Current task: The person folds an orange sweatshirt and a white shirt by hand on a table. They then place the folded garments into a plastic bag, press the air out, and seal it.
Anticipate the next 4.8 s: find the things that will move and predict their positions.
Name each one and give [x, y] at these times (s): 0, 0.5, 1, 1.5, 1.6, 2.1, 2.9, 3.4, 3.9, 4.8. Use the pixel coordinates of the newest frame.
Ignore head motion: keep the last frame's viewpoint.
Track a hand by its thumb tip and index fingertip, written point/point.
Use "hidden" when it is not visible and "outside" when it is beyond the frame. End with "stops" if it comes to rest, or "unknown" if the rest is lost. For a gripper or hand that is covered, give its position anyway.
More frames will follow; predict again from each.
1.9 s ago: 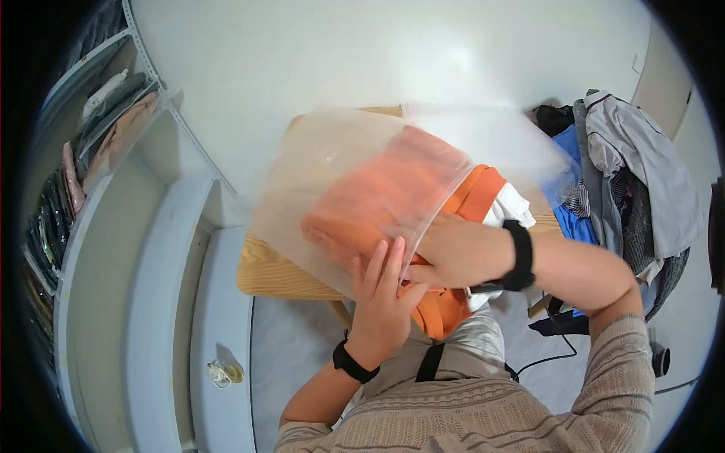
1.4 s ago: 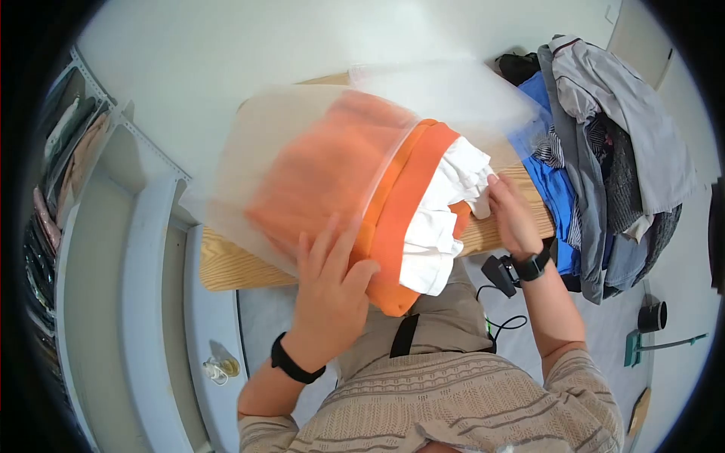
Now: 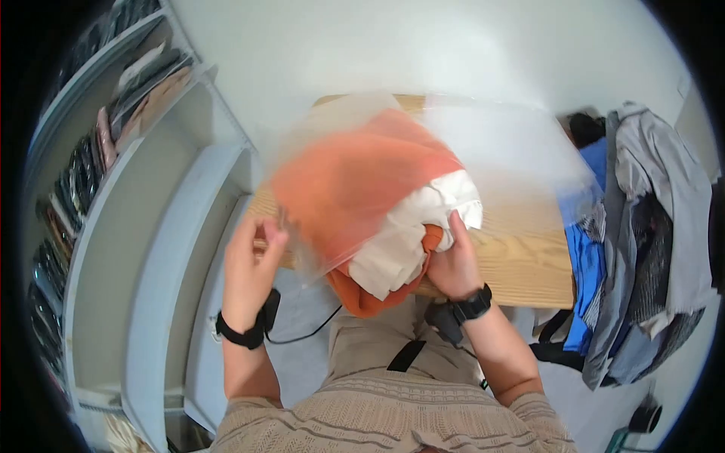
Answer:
folded orange sweatshirt with white shirt: [374, 206] [334, 200] [313, 172] [290, 152] [293, 148] [299, 166] [284, 182] [284, 182] [284, 182] [310, 167]
clear plastic zip bag: [351, 181] [340, 177] [324, 173] [311, 174] [312, 173] [319, 204] [304, 219] [296, 219] [306, 218] [324, 205]
left hand: [285, 240]/[275, 229] [309, 274]/[307, 270] [308, 283]/[305, 279] [307, 291]/[301, 291] [304, 292]/[300, 291] [257, 318]/[257, 320] [244, 302]/[250, 314] [243, 308]/[248, 318] [242, 305]/[244, 317] [236, 270]/[224, 234]
right hand: [453, 212]/[426, 200] [394, 226]/[374, 227] [341, 189]/[326, 193] [317, 151]/[313, 152] [324, 146]/[321, 147] [311, 213]/[311, 197] [343, 318]/[330, 308] [253, 324]/[244, 312] [261, 321]/[257, 315] [436, 214]/[432, 209]

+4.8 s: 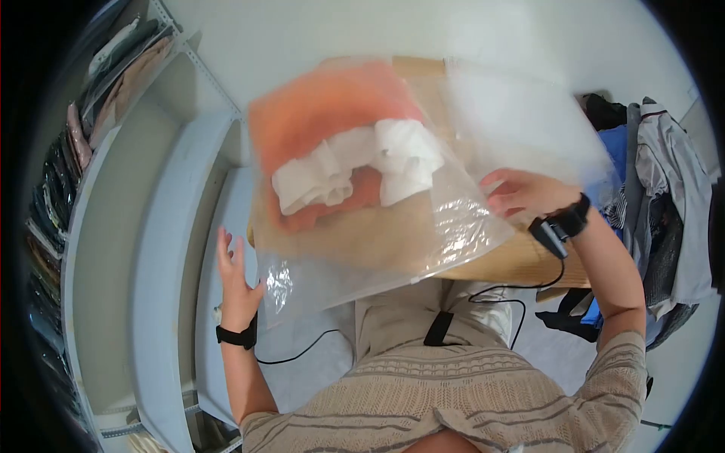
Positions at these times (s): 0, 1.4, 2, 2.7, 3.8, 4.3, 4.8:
folded orange sweatshirt with white shirt: [340, 142] [363, 136] [358, 140] [379, 102] [461, 152] [443, 154] [445, 147]
clear plastic zip bag: [362, 187] [361, 92] [353, 97] [399, 55] [460, 170] [453, 162] [445, 151]
left hand: [259, 271]/[242, 233] [197, 31]/[224, 28] [183, 51]/[212, 48] outside [351, 240]/[365, 230] [338, 177]/[354, 184] [340, 191]/[352, 204]
right hand: [494, 201]/[485, 193] [492, 5]/[451, 4] [466, 26]/[432, 8] outside [569, 236]/[551, 234] [588, 175]/[591, 158] [477, 133]/[478, 136]

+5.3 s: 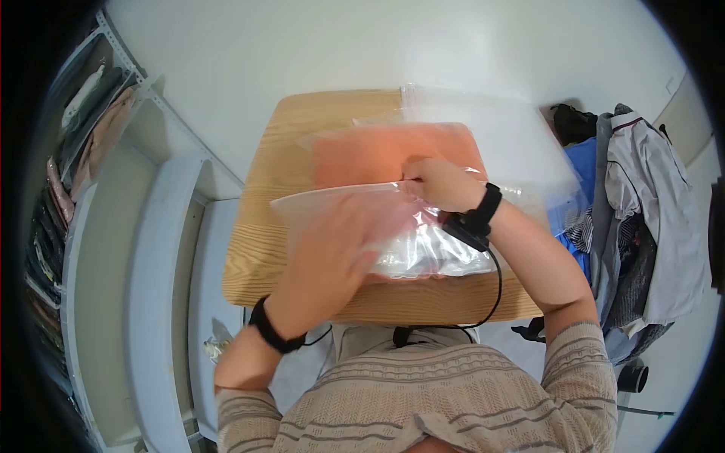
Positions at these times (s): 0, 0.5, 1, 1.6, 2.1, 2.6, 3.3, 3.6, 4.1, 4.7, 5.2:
left hand: [364, 247]/[360, 198] [386, 235]/[390, 175] [383, 249]/[388, 188] unknown
right hand: [405, 184]/[413, 185] [455, 237]/[443, 197] [440, 236]/[422, 197] [436, 236]/[418, 196] [439, 235]/[420, 196] [436, 204]/[407, 142] unknown

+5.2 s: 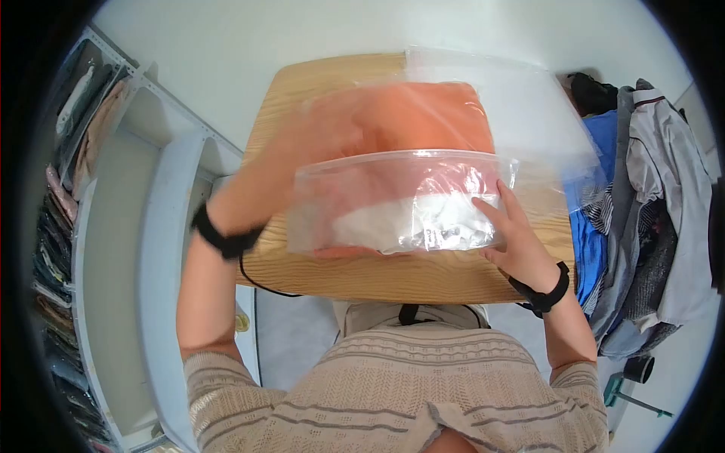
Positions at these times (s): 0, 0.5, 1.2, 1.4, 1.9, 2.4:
folded orange sweatshirt with white shirt: [399, 164] [401, 157] [375, 85] [370, 77] [379, 69] [321, 69]
clear plastic zip bag: [399, 170] [401, 162] [378, 82] [370, 74] [382, 68] [321, 69]
left hand: [346, 191]/[372, 133] [349, 243]/[350, 196] [254, 59]/[262, 55] [210, 64]/[249, 49] [311, 86]/[305, 65] [200, 98]/[216, 88]
right hand: [488, 254]/[478, 202] [500, 235]/[477, 197] [476, 107]/[467, 60] [470, 91]/[463, 64] [462, 81]/[459, 71] outside/[449, 5]

